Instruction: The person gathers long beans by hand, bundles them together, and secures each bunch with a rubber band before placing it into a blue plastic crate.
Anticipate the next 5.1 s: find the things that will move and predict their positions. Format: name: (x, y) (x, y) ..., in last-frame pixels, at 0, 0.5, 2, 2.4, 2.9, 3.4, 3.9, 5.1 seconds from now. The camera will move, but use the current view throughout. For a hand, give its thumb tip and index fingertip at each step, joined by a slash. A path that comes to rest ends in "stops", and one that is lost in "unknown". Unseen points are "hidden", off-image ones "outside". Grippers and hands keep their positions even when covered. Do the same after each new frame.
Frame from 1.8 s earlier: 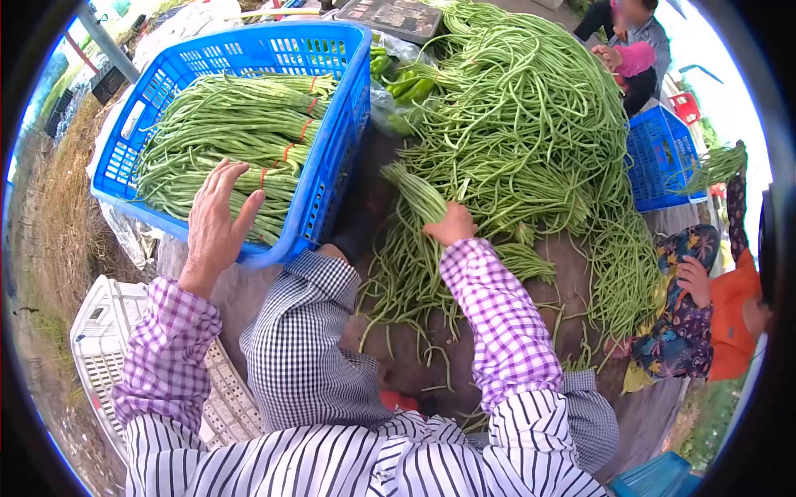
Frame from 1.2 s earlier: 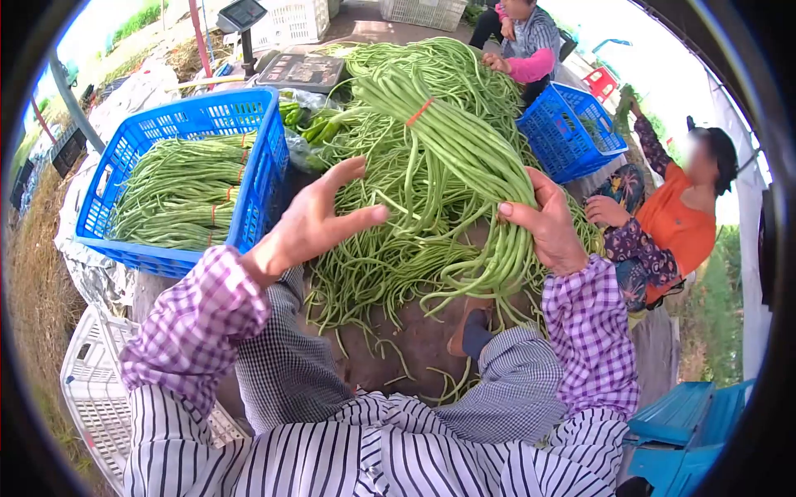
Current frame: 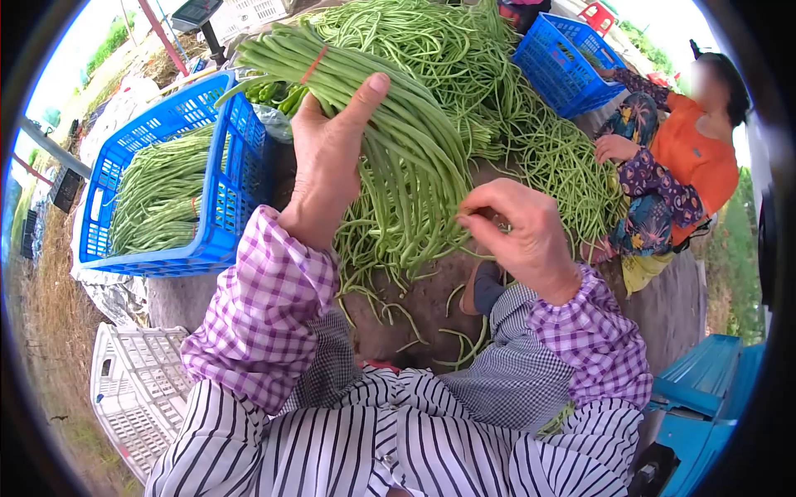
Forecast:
rubber-banded bundle of long beans: (392, 124) (337, 111) (376, 141) (396, 132) (385, 149) (365, 156) (359, 148) (342, 152)
left hand: (377, 77)/(366, 78) (290, 65)/(285, 72) (378, 113)/(366, 77) (381, 127)/(397, 73) (395, 160)/(370, 95) (384, 123)/(380, 90) (355, 97)/(359, 78) (325, 87)/(340, 85)
right hand: (470, 215)/(474, 208) (502, 223)/(503, 218) (389, 151)/(386, 144) (410, 133)/(409, 127) (409, 144)/(394, 141) (411, 136)/(419, 132) (409, 131)/(409, 121) (349, 147)/(368, 146)

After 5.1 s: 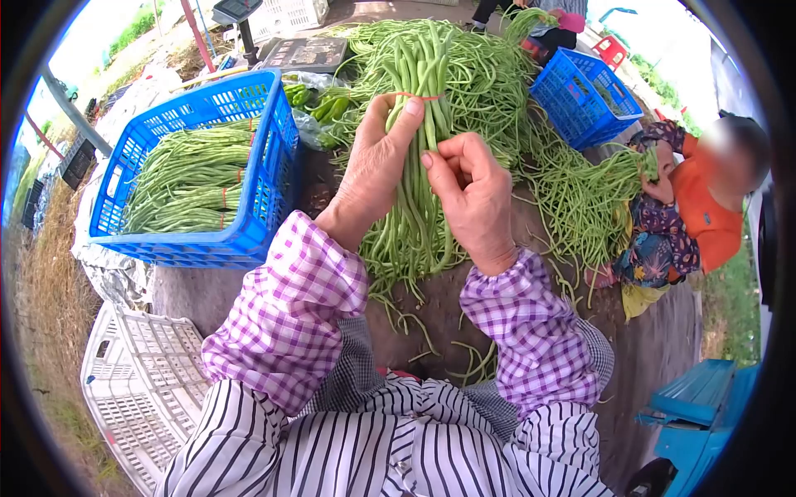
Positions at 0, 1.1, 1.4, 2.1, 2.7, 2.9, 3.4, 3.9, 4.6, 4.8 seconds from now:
rubber-banded bundle of long beans: (417, 162) (380, 145) (404, 167) (458, 181) (440, 161) (457, 170) (440, 173) (420, 172) (445, 178) (441, 193)
single long bean: (433, 143) (490, 291) (671, 311) hidden hidden hidden hidden hidden hidden hidden
left hand: (414, 101)/(417, 102) (333, 77)/(358, 78) (374, 97)/(410, 102) (474, 187)/(467, 165) (458, 167)/(449, 148) (470, 154)/(467, 146) (451, 139)/(453, 132) (414, 113)/(431, 123) (447, 144)/(456, 127) (455, 170)/(455, 135)
right hand: (428, 158)/(443, 160) (516, 204)/(514, 206) (730, 257)/(733, 245) (497, 161)/(501, 145) (479, 147)/(489, 139) (524, 118)/(524, 115) (464, 187)/(483, 181) (451, 169)/(463, 160) (466, 156)/(474, 153) (464, 161)/(473, 156)

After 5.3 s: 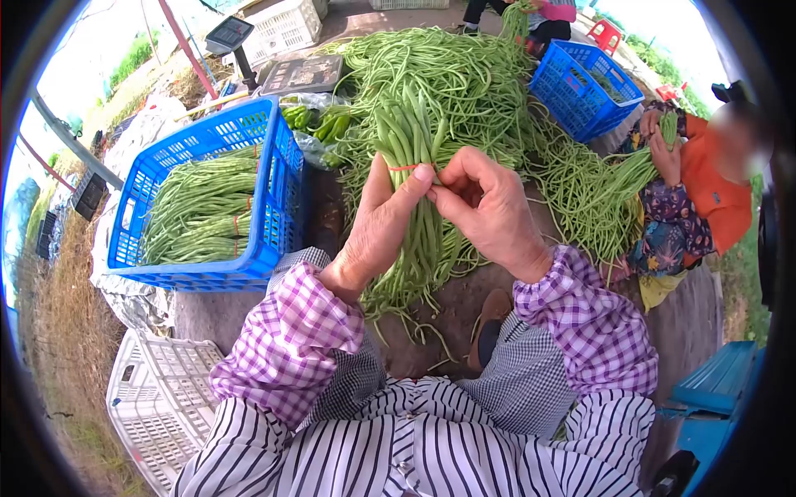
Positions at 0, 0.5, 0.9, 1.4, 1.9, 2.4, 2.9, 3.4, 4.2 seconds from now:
rubber-banded bundle of long beans: (419, 214) (359, 176) (370, 186) (395, 179) (371, 178) (368, 178) (424, 176) (476, 201) (494, 202)
single long bean: (435, 174) (595, 219) (690, 286) hidden hidden hidden hidden hidden hidden
left hand: (419, 167)/(421, 148) (312, 114)/(334, 119) (332, 118)/(348, 123) (340, 116)/(366, 122) (315, 117)/(339, 122) (305, 115)/(327, 119) (439, 177)/(431, 148) (476, 247)/(473, 185) (440, 225)/(439, 213)
right hand: (434, 193)/(450, 189) (620, 179)/(623, 176) (689, 284)/(694, 278) (448, 258)/(446, 249) (451, 253)/(442, 246) (459, 312)/(452, 291) (390, 214)/(405, 170) (494, 165)/(477, 147) (546, 170)/(533, 142)

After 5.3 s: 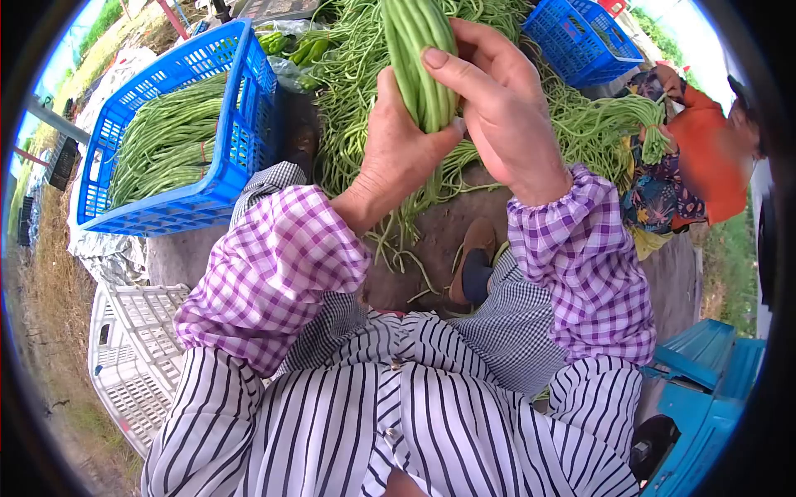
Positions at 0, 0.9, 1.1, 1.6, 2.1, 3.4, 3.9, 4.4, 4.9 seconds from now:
rubber-banded bundle of long beans: (423, 75) (129, 90) (156, 67) (128, 91) (98, 121) (166, 117) stops
right hand: (446, 48)/(436, 25) (445, 139)/(436, 133) (389, 160)/(382, 154) (405, 156)/(386, 148) (450, 114)/(436, 118) (555, 155)/(550, 142) (480, 240)/(488, 232) (547, 222)/(542, 212) (508, 132)/(508, 129)

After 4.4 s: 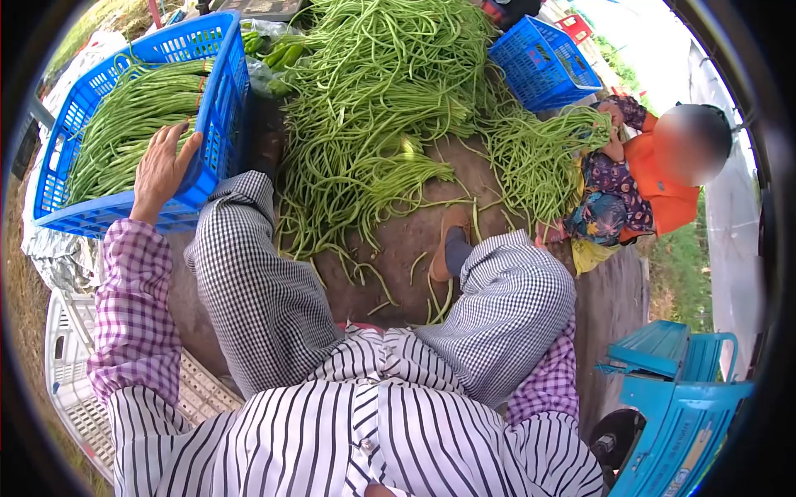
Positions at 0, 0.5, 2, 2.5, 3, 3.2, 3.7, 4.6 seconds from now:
bundle of long beans with doubled rubber band: (393, 179) (393, 179) (467, 156) (442, 151) (470, 150) (521, 154) (513, 187) (468, 150)
left hand: (197, 137)/(182, 124) (193, 139)/(180, 131) (293, 110)/(290, 71) (464, 183)/(459, 142) (471, 185)/(464, 133) (434, 184)/(442, 141) (511, 167)/(498, 149) (497, 123)/(490, 113)
right hand: (506, 233)/(500, 225) (473, 150)/(472, 147) (510, 165)/(497, 124) (506, 139)/(502, 87) (519, 99)/(505, 85) (593, 107)/(556, 89) (597, 118)/(542, 95) (513, 136)/(513, 121)

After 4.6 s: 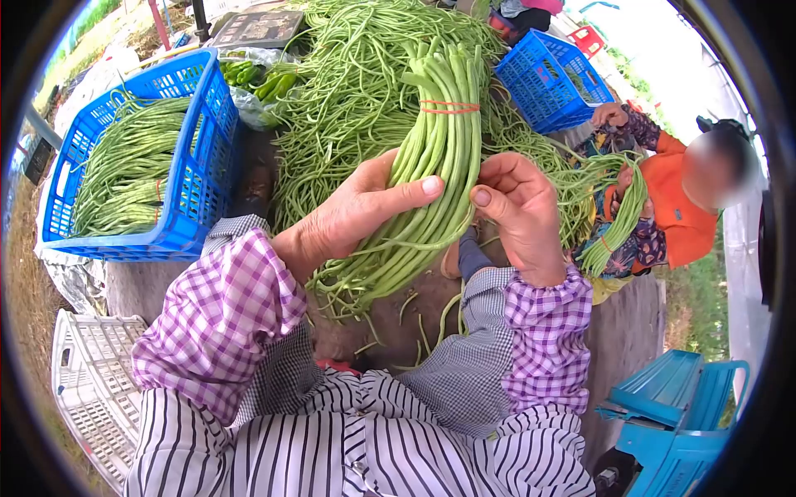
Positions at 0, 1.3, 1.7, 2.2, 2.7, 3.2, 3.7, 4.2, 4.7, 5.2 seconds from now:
bundle of long beans with doubled rubber band: (429, 205) (418, 202) (414, 202) (348, 148) (386, 176) (393, 186) (352, 150) (398, 173) (388, 174) (379, 167)
single long bean: hidden (453, 208) (465, 207) (455, 204) (444, 196) (449, 189) (512, 172) hidden hidden hidden
left hand: (443, 182)/(450, 161) (438, 178)/(434, 159) (420, 162)/(422, 159) (316, 85)/(337, 87) (398, 150)/(385, 131) (401, 169)/(385, 145) (322, 98)/(329, 94) (408, 174)/(386, 127) (394, 163)/(378, 132) (391, 172)/(374, 129)
right hand: (476, 191)/(479, 170) (469, 158)/(464, 150) (462, 152)/(456, 150) (463, 180)/(456, 178) (404, 189)/(421, 174) (410, 181)/(424, 172) (502, 179)/(505, 158) (529, 257)/(530, 242) (410, 150)/(415, 138) (413, 129)/(413, 122)

